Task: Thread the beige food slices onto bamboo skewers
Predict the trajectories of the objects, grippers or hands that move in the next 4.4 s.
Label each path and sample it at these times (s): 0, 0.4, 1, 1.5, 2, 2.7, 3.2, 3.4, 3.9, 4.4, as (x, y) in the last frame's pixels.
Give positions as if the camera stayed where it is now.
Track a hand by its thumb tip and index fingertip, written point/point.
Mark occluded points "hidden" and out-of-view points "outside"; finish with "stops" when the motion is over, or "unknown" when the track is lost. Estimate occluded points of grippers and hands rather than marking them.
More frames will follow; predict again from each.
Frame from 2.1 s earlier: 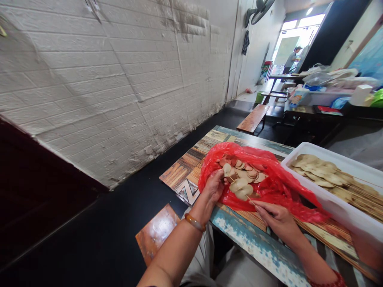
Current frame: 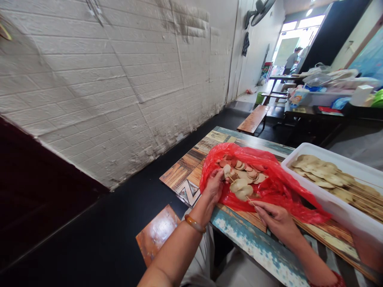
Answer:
small round beige slice: (227, 170) (228, 170) (228, 170) (230, 170) (232, 171) (232, 171) (232, 173) (232, 174) (235, 174) (236, 174)
left hand: (225, 170)/(223, 171) (227, 171)/(225, 171) (228, 172)/(226, 172) (229, 172)/(228, 173) (231, 174)/(229, 174) (227, 170)/(231, 169) (231, 172)/(234, 173) (231, 172)/(235, 174) (235, 174)/(237, 177) (234, 175)/(236, 179)

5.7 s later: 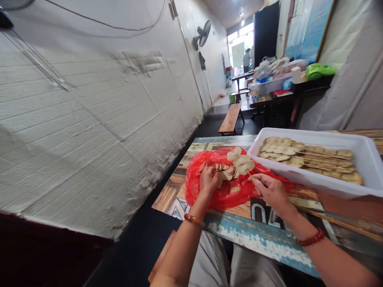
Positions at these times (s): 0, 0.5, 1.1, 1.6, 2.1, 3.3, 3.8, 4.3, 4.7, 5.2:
bamboo skewer with beige slices: (244, 166) (242, 167) (238, 171) (237, 173) (237, 173) (230, 186) (227, 192) stops
small round beige slice: (237, 151) (234, 153) (230, 157) (229, 160) (229, 160) (219, 172) (216, 181) stops
oval beige slice: hidden hidden (212, 168) (212, 175) hidden (208, 175) stops
left hand: (218, 173)/(219, 171) (216, 167)/(216, 168) (207, 166)/(208, 169) (216, 177)/(215, 171) (219, 181)/(221, 174) (206, 177)/(205, 176) (203, 177)/(203, 176) stops
right hand: (252, 178)/(248, 180) (250, 181)/(246, 182) (247, 184)/(245, 185) (246, 186)/(244, 188) (245, 186)/(243, 187) (239, 197)/(240, 200) (237, 206)/(236, 207) stops

